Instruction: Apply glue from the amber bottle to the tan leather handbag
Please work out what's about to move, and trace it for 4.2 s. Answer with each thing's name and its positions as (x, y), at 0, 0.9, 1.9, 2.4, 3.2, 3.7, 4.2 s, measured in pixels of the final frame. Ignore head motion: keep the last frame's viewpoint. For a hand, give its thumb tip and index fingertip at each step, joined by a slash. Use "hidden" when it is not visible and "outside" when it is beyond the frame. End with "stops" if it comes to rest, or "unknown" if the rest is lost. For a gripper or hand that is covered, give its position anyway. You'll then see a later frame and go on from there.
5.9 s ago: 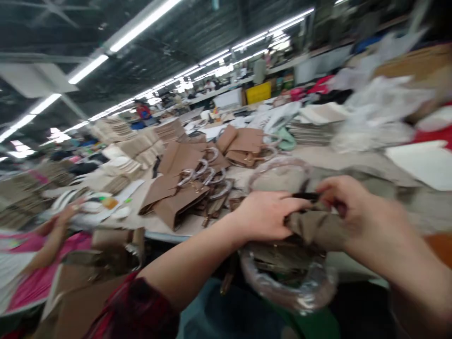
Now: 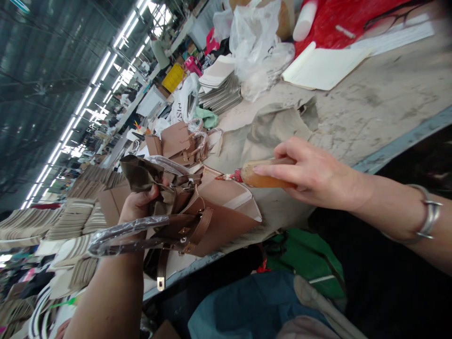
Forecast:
amber glue bottle: (265, 174) (275, 176) (279, 174) (279, 173) (280, 174) (278, 173) (282, 177)
right hand: (284, 173)/(253, 170) (294, 174)/(266, 173) (297, 173)/(269, 174) (295, 173)/(267, 173) (299, 174)/(266, 177) (299, 172)/(267, 174) (302, 174)/(271, 177)

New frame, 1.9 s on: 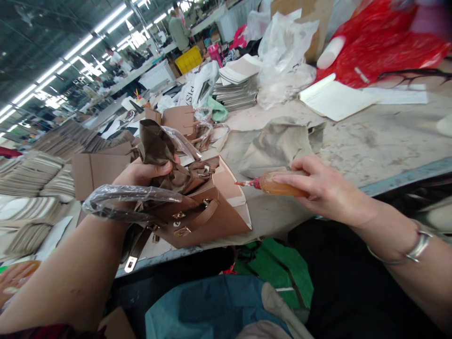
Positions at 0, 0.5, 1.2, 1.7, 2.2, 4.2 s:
amber glue bottle: (280, 184) (281, 183) (281, 184) (279, 182) (281, 187) (279, 196)
right hand: (298, 187)/(272, 181) (295, 186)/(270, 179) (298, 188)/(268, 183) (297, 187)/(268, 180) (300, 189)/(271, 184) (300, 200)/(270, 190)

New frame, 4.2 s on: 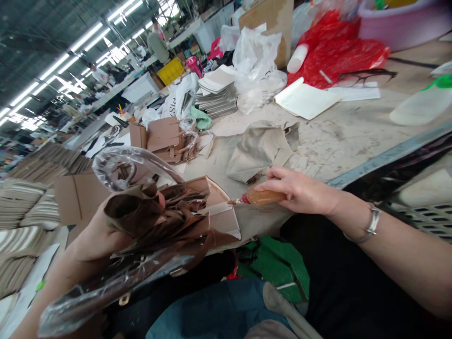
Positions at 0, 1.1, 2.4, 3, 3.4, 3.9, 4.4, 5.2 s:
tan leather handbag: (185, 224) hidden (193, 234) (191, 235) (191, 234) hidden hidden (191, 234)
amber glue bottle: (263, 196) (263, 199) (265, 198) (264, 198) (266, 202) (267, 204) (270, 210) (271, 212)
right hand: (283, 197)/(254, 191) (277, 200)/(255, 192) (276, 199)/(256, 192) (274, 200)/(257, 192) (280, 204)/(258, 196) (279, 207)/(260, 199) (281, 210)/(261, 201) (282, 213)/(262, 204)

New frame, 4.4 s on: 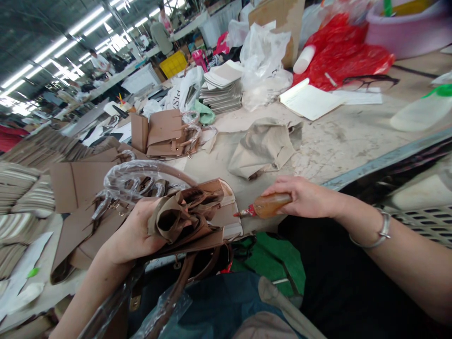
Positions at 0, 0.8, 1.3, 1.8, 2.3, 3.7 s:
tan leather handbag: hidden (194, 222) (194, 224) (196, 226) (197, 228) (195, 262)
amber glue bottle: (270, 204) (272, 207) (270, 197) (269, 202) (271, 208) (279, 216)
right hand: (282, 205)/(262, 196) (282, 208)/(263, 199) (286, 201)/(264, 194) (282, 204)/(262, 197) (282, 212)/(263, 200) (292, 219)/(269, 208)

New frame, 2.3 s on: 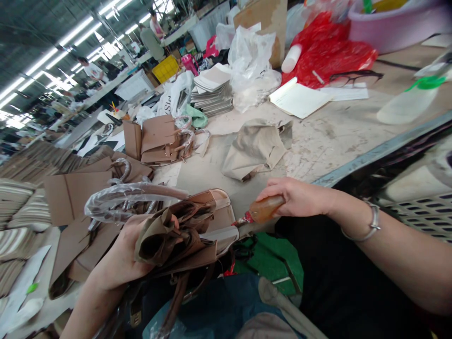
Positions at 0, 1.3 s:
tan leather handbag: (189, 235) (188, 271)
amber glue bottle: (265, 209) (272, 217)
left hand: (166, 243)/(173, 231) (177, 332)/(191, 268)
right hand: (275, 213)/(256, 202) (285, 220)/(262, 210)

